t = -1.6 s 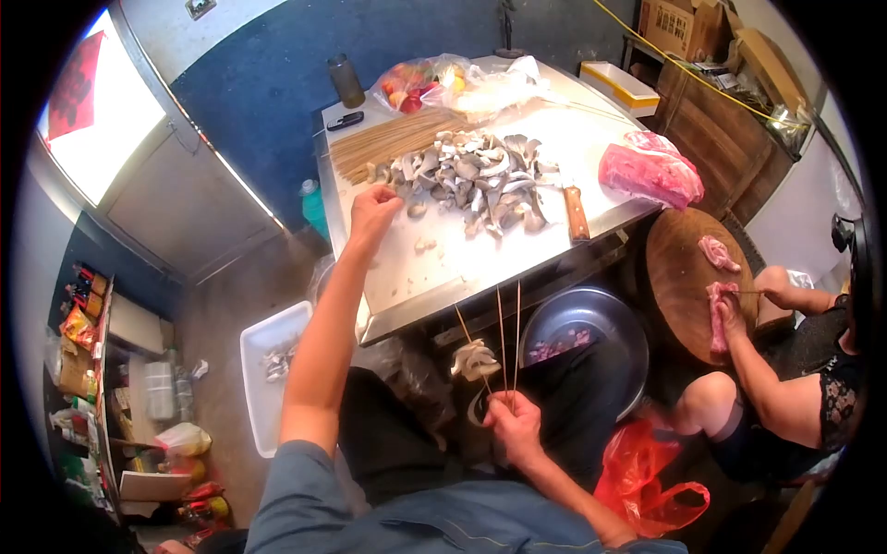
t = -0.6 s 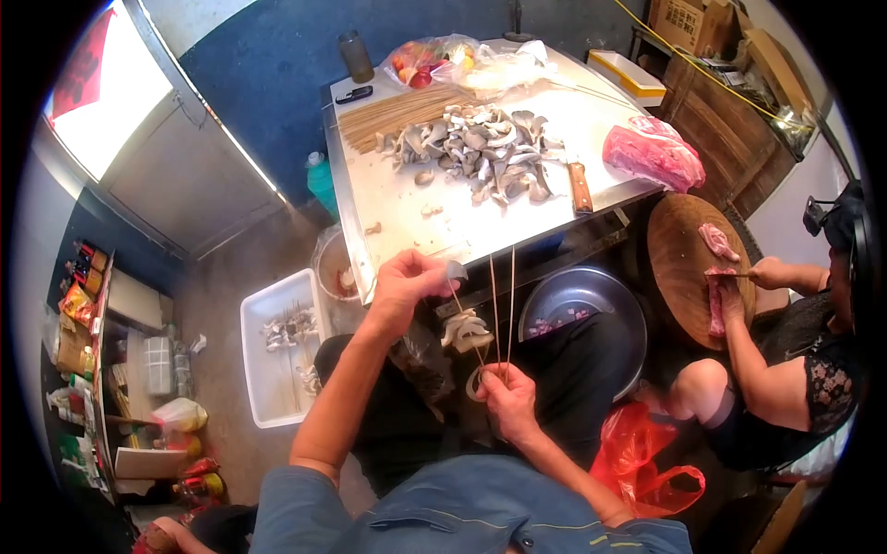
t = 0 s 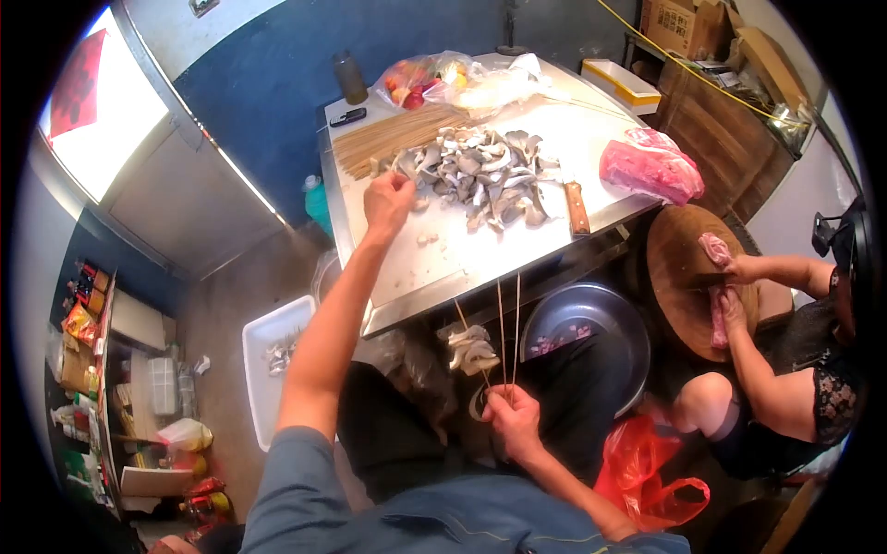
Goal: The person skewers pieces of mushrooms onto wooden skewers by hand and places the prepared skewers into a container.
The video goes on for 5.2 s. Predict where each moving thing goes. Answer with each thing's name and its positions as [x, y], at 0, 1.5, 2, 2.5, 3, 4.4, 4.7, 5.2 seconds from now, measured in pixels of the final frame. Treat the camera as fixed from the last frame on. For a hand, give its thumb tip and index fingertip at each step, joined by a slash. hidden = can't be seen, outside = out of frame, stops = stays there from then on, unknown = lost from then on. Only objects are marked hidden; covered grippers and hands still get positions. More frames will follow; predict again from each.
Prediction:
wooden skewer with mushrooms: [473, 349] [464, 353] [465, 355] [474, 344] [480, 346] [465, 362] [469, 368] [477, 332]
pale oyster mushroom piece: [402, 169] [445, 293] [453, 309] [471, 325] hidden hidden hidden hidden
gray oyster mushroom piece: hidden hidden hidden hidden [430, 151] [455, 326] [467, 344] [471, 307]
left hand: [412, 184]/[408, 184] [432, 294]/[429, 290] [443, 313]/[437, 313] [416, 213]/[416, 211] [429, 161]/[422, 155] [447, 323]/[447, 321] [459, 344]/[456, 342] [445, 345]/[427, 324]

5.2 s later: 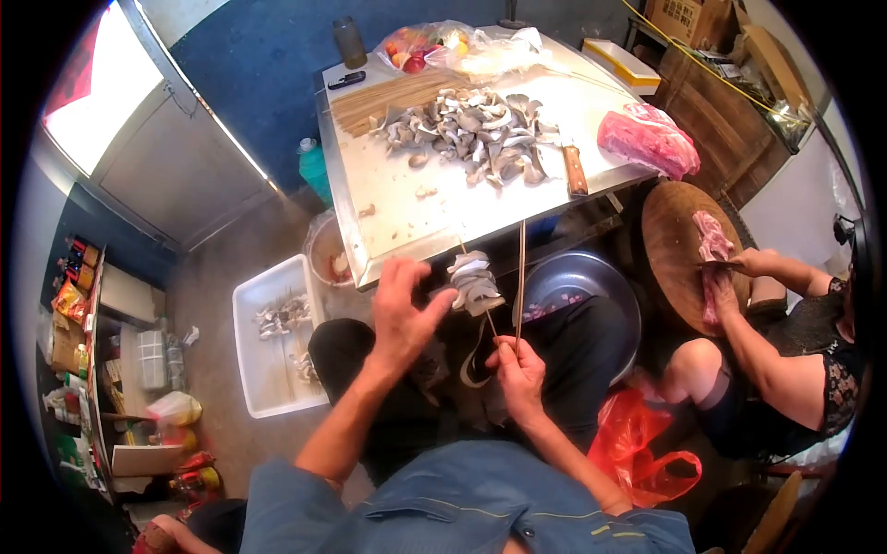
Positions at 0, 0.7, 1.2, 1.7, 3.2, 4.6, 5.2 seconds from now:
wooden skewer with mushrooms: [475, 284] [429, 280] [416, 282] [384, 278] [406, 283] [414, 299] [428, 313]
pair of bare wooden skewers: [521, 283] [458, 296] [456, 302] [455, 311] [457, 318] [456, 321] [462, 330]
left hand: [445, 292]/[427, 269] [440, 298]/[436, 278] [417, 284]/[419, 270] [391, 280]/[389, 265] [407, 289]/[409, 270] [394, 291]/[391, 277] [412, 307]/[409, 296]
right hand: [501, 347]/[494, 344] [478, 355]/[473, 344] [472, 357]/[467, 350] [485, 364]/[477, 359] [480, 371]/[474, 367] [482, 368]/[477, 367] [483, 377]/[478, 375]

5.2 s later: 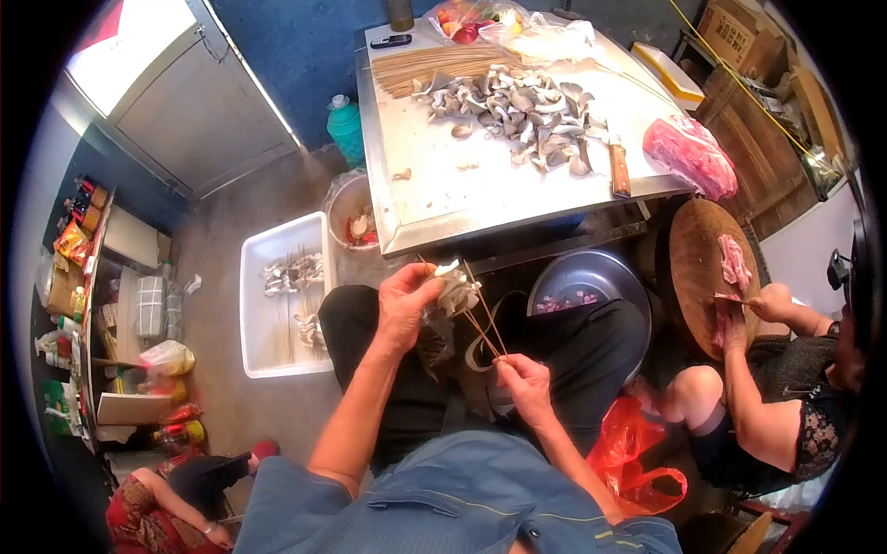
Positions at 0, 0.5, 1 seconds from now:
pair of bare wooden skewers: [485, 313] [485, 305] [472, 294]
right hand: [501, 365]/[495, 363] [497, 360]/[490, 359] [491, 347]/[487, 335]

